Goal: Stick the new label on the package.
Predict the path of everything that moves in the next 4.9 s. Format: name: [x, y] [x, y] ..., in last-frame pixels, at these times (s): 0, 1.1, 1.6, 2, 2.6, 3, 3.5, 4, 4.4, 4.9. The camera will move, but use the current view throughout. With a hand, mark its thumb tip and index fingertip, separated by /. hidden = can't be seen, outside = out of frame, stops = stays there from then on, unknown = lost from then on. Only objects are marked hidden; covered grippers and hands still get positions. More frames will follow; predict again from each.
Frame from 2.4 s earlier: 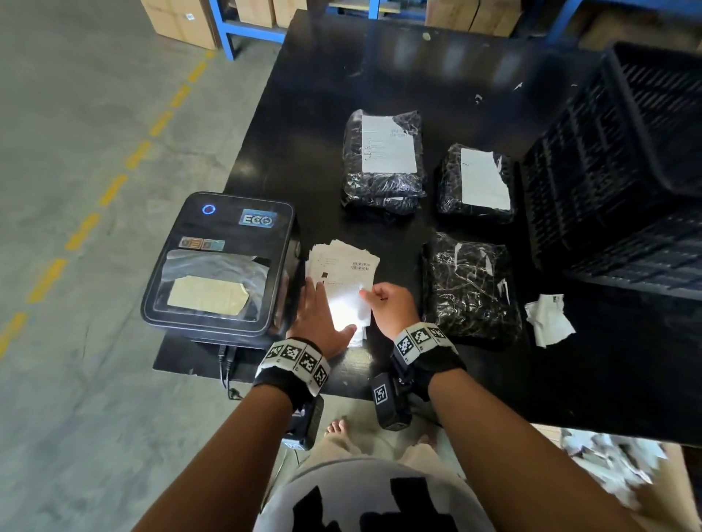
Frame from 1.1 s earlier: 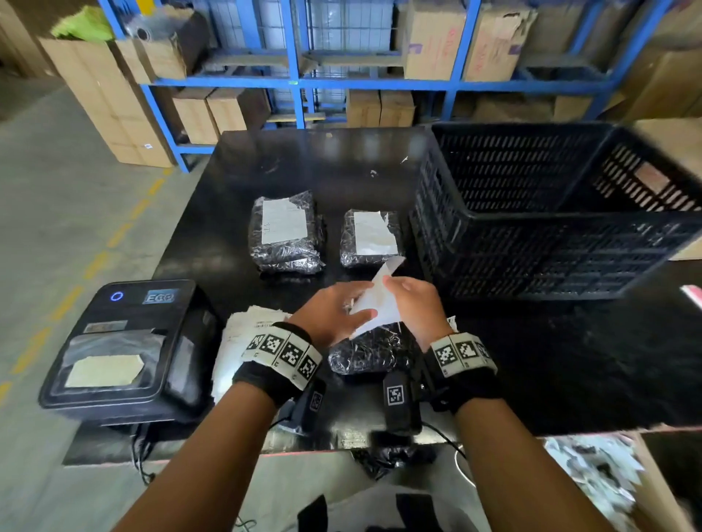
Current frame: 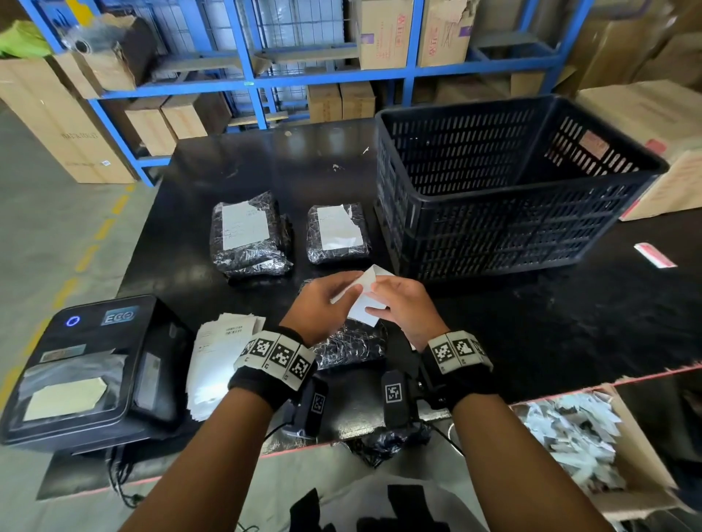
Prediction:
white new shipping label: [367, 294] [359, 323] [360, 323] [352, 282] [341, 271] [317, 273] [310, 278] [310, 273] [329, 282] [330, 289]
translucent label backing paper: hidden hidden hidden [393, 271] [455, 311] [430, 293] [399, 316] [387, 332] stops
left hand: [359, 286]/[365, 273] [345, 285]/[348, 284] [343, 281]/[343, 300] [318, 266]/[316, 287] [293, 254]/[297, 271] [295, 253]/[297, 270] [286, 261]/[287, 282] [291, 259]/[291, 277] [326, 296]/[315, 275] [310, 309]/[301, 284]
right hand: [372, 285]/[365, 287] [355, 288]/[354, 282] [359, 289]/[355, 284] [386, 291]/[381, 293] [485, 326]/[476, 338] [436, 307]/[437, 310] [402, 333]/[403, 330] [393, 286]/[393, 293] [342, 252]/[341, 255] [351, 274]/[349, 272]

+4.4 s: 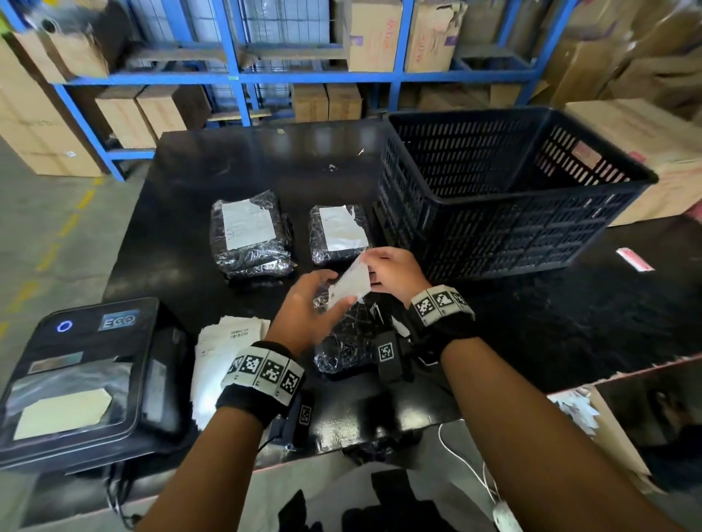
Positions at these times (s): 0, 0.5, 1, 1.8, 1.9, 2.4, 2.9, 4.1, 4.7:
white new shipping label: [350, 284] [349, 291] [352, 317] stops
left hand: [351, 299]/[336, 276] [332, 312]/[319, 286] [334, 312]/[330, 288] [338, 316]/[331, 294] [339, 317]/[332, 295] [339, 319]/[333, 296] [338, 323]/[332, 299] [339, 328]/[324, 305] [351, 356]/[322, 317]
right hand: [362, 253]/[359, 256] [371, 275]/[369, 274] [371, 294]/[376, 288] [367, 297]/[367, 291] [367, 297]/[367, 292] [366, 300]/[368, 294] [367, 302]/[376, 283] [362, 320]/[363, 304] [371, 345]/[391, 315]

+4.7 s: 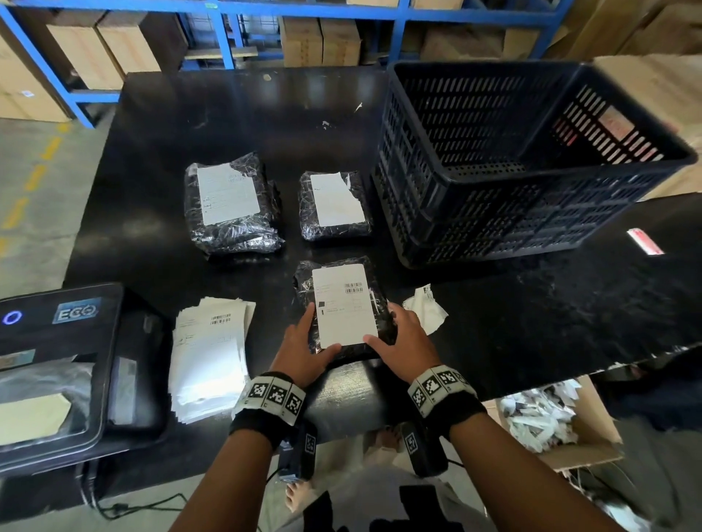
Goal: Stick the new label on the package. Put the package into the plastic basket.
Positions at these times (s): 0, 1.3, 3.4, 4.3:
white new shipping label: [344, 305] hidden hidden [521, 170]
black plastic-wrapped package: [343, 310] hidden hidden [516, 172]

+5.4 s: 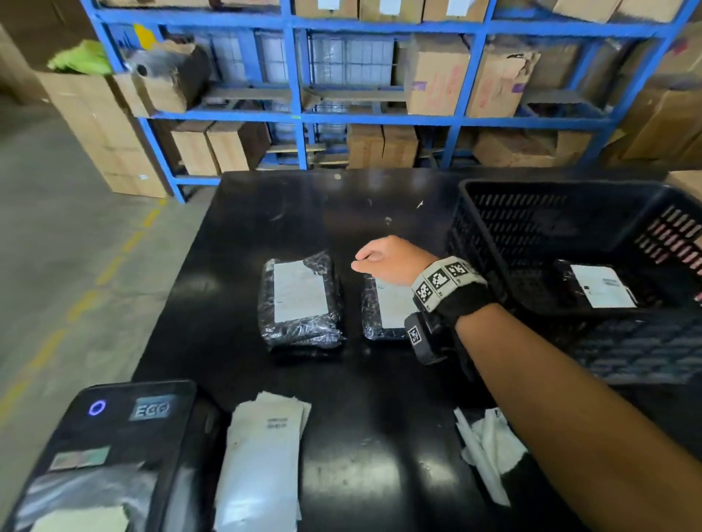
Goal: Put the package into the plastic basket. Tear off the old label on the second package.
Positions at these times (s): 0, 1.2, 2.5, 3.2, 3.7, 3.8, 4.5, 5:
black plastic-wrapped package: [299, 298] hidden hidden [377, 447] stops
torn white old label: [299, 291] hidden hidden [379, 434] stops

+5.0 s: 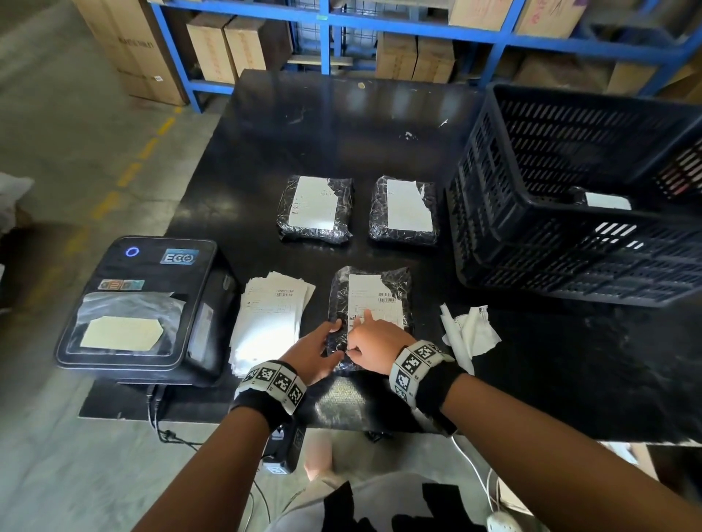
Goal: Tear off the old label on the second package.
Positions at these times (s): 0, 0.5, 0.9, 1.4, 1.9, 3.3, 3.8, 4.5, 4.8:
left hand: [344, 354]/[341, 320] [343, 354]/[340, 322] [344, 353]/[341, 322] [344, 352]/[341, 320] [345, 352]/[340, 320] [358, 333]/[347, 287] [356, 316]/[346, 267] [355, 316]/[345, 268] [356, 311]/[346, 269]
right hand: [352, 347]/[364, 355] [361, 342]/[361, 354] [352, 343]/[361, 347] [349, 348]/[354, 354] [358, 338]/[363, 346] [355, 287]/[350, 269] [353, 281]/[353, 275] [352, 274]/[350, 272] [350, 271]/[354, 277]

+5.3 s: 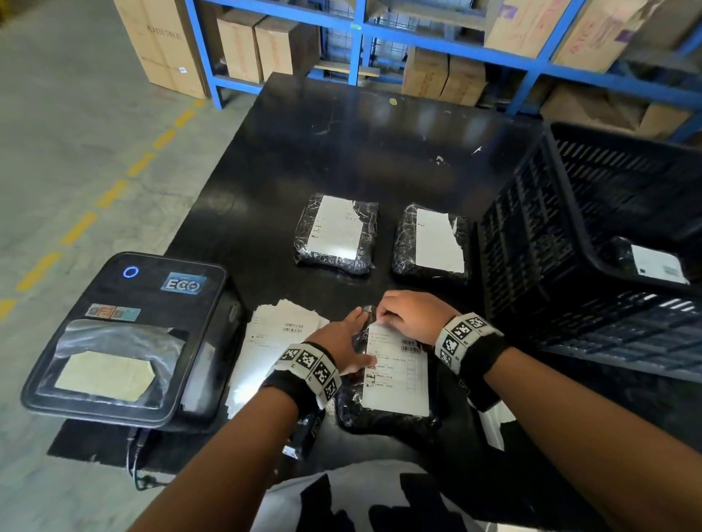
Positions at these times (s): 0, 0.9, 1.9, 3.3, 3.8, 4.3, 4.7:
black plastic-wrapped package: [388, 371] [392, 375] [399, 378] [400, 375] stops
torn white old label: [396, 370] [396, 371] [403, 381] [404, 384] [409, 389] stops
left hand: [375, 359]/[367, 309] [383, 427]/[366, 332] [388, 424]/[372, 337] [384, 418]/[387, 332] [389, 418]/[389, 332] [394, 420]/[389, 334] [394, 422]/[387, 334]
right hand: [382, 318]/[380, 322] [380, 322]/[384, 331] [408, 343]/[408, 353] [416, 357]/[423, 364] [429, 371]/[434, 379] [441, 372]/[437, 361] [415, 376]/[410, 329]

